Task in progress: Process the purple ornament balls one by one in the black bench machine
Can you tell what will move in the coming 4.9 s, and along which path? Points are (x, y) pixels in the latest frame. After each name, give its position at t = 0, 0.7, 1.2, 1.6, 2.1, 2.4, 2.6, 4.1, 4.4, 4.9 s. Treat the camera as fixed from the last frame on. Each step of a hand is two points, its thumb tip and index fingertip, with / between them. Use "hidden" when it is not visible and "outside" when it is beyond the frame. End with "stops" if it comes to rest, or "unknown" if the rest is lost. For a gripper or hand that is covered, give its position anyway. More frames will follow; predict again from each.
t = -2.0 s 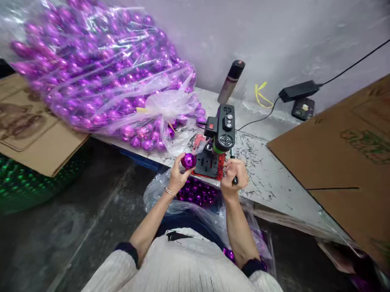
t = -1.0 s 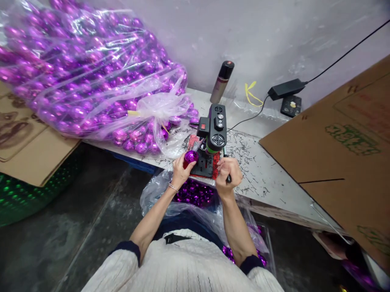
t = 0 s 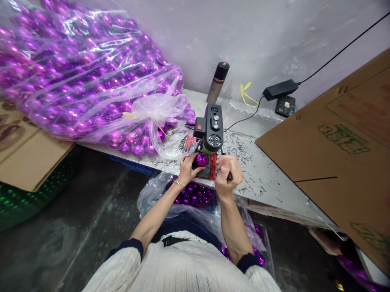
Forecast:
black bench machine lever: (229, 176) (223, 180) (219, 182) (216, 182) stops
right hand: (224, 161)/(216, 169) (219, 168)/(212, 174) (215, 171)/(210, 175) (213, 174)/(208, 176) stops

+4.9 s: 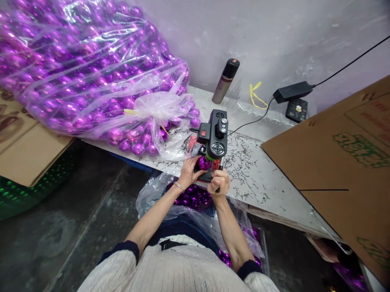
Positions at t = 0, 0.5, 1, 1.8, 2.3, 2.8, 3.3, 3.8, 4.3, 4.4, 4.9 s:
black bench machine lever: (218, 189) (236, 185) (233, 186) (231, 187) (229, 188) (228, 187) (236, 181) (236, 184) (235, 185) (234, 186) (233, 188)
purple ornament ball: (205, 164) (203, 164) (192, 182) hidden hidden hidden hidden hidden hidden hidden hidden
purple ornament ball: hidden hidden hidden hidden hidden (181, 135) (184, 157) (199, 162) (204, 165) (203, 166) (204, 162)
left hand: (206, 172)/(202, 157) (206, 173)/(200, 158) (196, 190)/(188, 175) (184, 182)/(186, 171) (179, 127)/(180, 120) (182, 134)/(182, 128) (180, 152)/(185, 153) (203, 168)/(197, 156) (207, 173)/(204, 158) (207, 175)/(203, 159) (208, 168)/(204, 154)
right hand: (216, 182)/(211, 183) (231, 169)/(222, 177) (230, 171)/(220, 179) (227, 171)/(219, 180) (224, 172)/(217, 181) (224, 172)/(217, 181) (232, 165)/(223, 175) (230, 168)/(222, 175) (230, 170)/(221, 177) stops

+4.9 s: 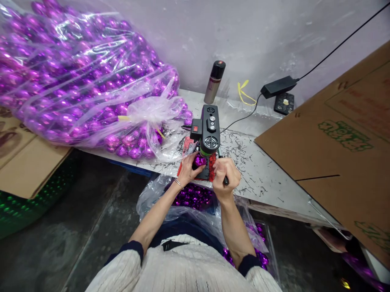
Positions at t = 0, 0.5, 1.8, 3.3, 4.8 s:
black bench machine lever: (225, 181) (218, 185) (230, 176) (221, 182) (217, 184)
purple ornament ball: hidden hidden hidden (175, 144) (200, 161)
left hand: (204, 166)/(199, 153) (205, 167)/(199, 155) (204, 176)/(198, 159) (173, 141)/(175, 138) (203, 169)/(198, 155)
right hand: (219, 166)/(213, 173) (214, 175)/(208, 179) (223, 162)/(215, 171) (217, 169)/(209, 177) (213, 175)/(208, 178)

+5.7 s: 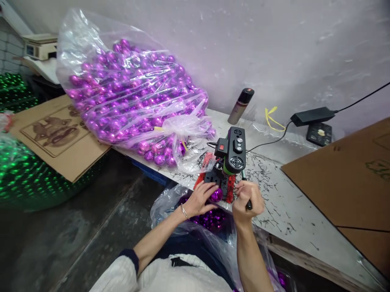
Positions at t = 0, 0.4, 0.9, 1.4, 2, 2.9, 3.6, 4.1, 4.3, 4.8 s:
black bench machine lever: (249, 204) (242, 205) (243, 206) (249, 203) (247, 205) (238, 207) (253, 202) (243, 206) stops
purple ornament ball: hidden (179, 145) (193, 152) (209, 177) (219, 179) (219, 179) (216, 190) hidden hidden hidden
left hand: (218, 211)/(218, 187) (184, 152)/(183, 145) (189, 149)/(192, 145) (213, 180)/(209, 170) (222, 185)/(219, 170) (222, 187)/(218, 172) (218, 203)/(217, 185) (185, 143)/(187, 137) (187, 145)/(186, 141) (199, 162)/(200, 157)
right hand: (244, 188)/(235, 195) (239, 190)/(231, 197) (239, 191)/(232, 197) (243, 186)/(236, 193) (241, 188)/(234, 195) (235, 198)/(228, 199) (248, 186)/(238, 194) (239, 190)/(232, 197) stops

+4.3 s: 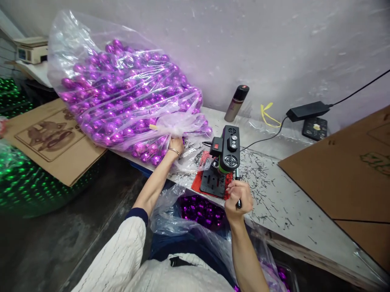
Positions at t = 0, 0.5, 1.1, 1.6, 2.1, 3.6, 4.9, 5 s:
purple ornament ball: hidden (198, 163) (213, 176) (216, 177) (216, 177) hidden hidden hidden
left hand: (183, 144)/(182, 141) (196, 161)/(197, 156) (217, 182)/(212, 169) stops

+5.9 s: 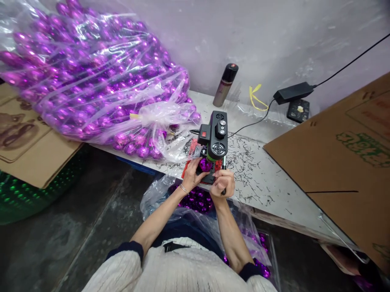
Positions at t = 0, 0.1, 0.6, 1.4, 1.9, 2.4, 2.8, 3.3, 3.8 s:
black bench machine lever: (224, 191) (232, 189) (227, 189) (227, 190) (228, 190) (228, 189) (229, 190) (227, 190) (224, 192)
purple ornament ball: hidden hidden hidden (185, 149) (202, 163) (205, 168) stops
left hand: (208, 172)/(203, 158) (206, 174)/(203, 160) (184, 145)/(182, 138) (186, 147)/(185, 141) (207, 171)/(201, 155) (209, 176)/(204, 159) (208, 173)/(203, 157) stops

